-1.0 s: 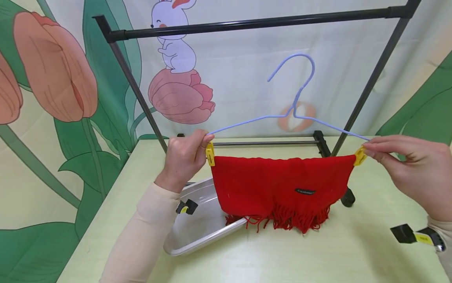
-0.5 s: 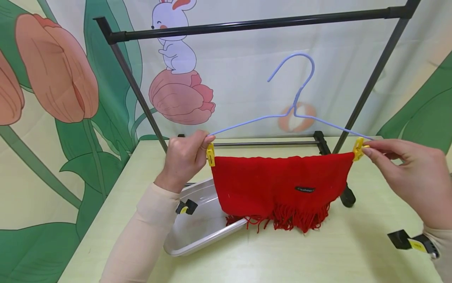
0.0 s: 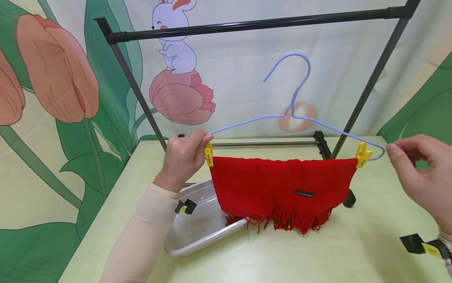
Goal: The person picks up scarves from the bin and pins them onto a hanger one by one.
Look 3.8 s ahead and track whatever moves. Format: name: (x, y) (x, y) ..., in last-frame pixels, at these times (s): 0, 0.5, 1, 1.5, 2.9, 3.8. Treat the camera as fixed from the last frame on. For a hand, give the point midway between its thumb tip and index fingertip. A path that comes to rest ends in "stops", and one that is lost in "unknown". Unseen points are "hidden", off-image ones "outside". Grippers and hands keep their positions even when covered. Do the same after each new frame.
light blue wire hanger: (290, 114) (295, 118) (296, 118) (304, 108) (311, 39) (263, 59)
red fringed scarf: (281, 189) (284, 194) (287, 195) (291, 190) (296, 144) (270, 142)
yellow clothespin: (363, 155) (371, 167) (375, 170) (384, 166) (390, 120) (322, 114)
yellow clothespin: (209, 155) (210, 156) (211, 153) (215, 140) (230, 76) (218, 88)
left hand: (213, 140) (215, 141) (216, 140) (194, 126) (164, 132) (164, 133)
right hand: (374, 147) (361, 160) (366, 157) (379, 151) (387, 107) (322, 106)

